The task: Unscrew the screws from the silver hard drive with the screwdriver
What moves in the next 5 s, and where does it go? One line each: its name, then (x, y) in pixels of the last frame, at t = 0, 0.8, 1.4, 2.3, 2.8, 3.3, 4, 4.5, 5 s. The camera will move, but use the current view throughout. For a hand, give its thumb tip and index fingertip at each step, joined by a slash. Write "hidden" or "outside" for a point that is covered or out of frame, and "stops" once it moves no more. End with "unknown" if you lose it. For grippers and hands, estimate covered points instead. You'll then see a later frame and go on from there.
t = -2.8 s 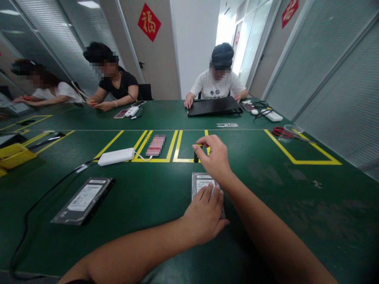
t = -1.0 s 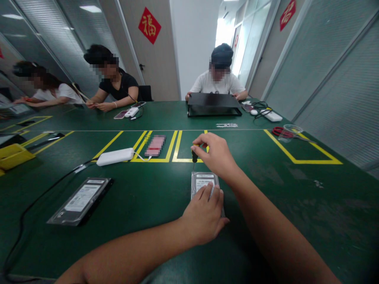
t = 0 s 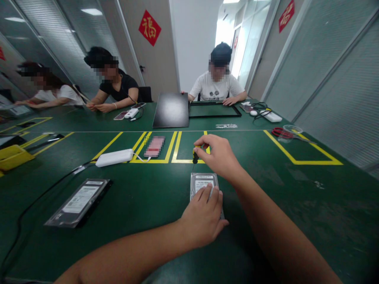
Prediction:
right hand: (197, 149)/(195, 148) (195, 150)/(196, 149) (194, 149)/(195, 147) (190, 150)/(192, 147) (192, 148)/(192, 147) (196, 147)/(190, 144) stops

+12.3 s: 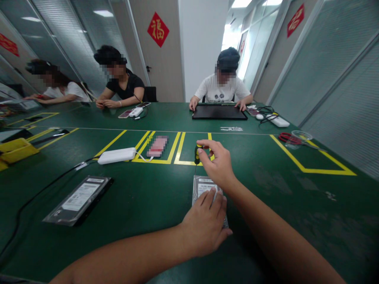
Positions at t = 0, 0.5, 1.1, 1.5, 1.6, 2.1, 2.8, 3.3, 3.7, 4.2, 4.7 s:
left hand: (234, 232)/(226, 199) (234, 232)/(227, 199) (234, 232)/(227, 200) (234, 233)/(227, 199) (234, 232)/(227, 199) (234, 232)/(227, 200) (217, 201)/(215, 203) (191, 179)/(190, 172) (194, 179)/(193, 172) (195, 179)/(192, 173) (196, 180)/(190, 170)

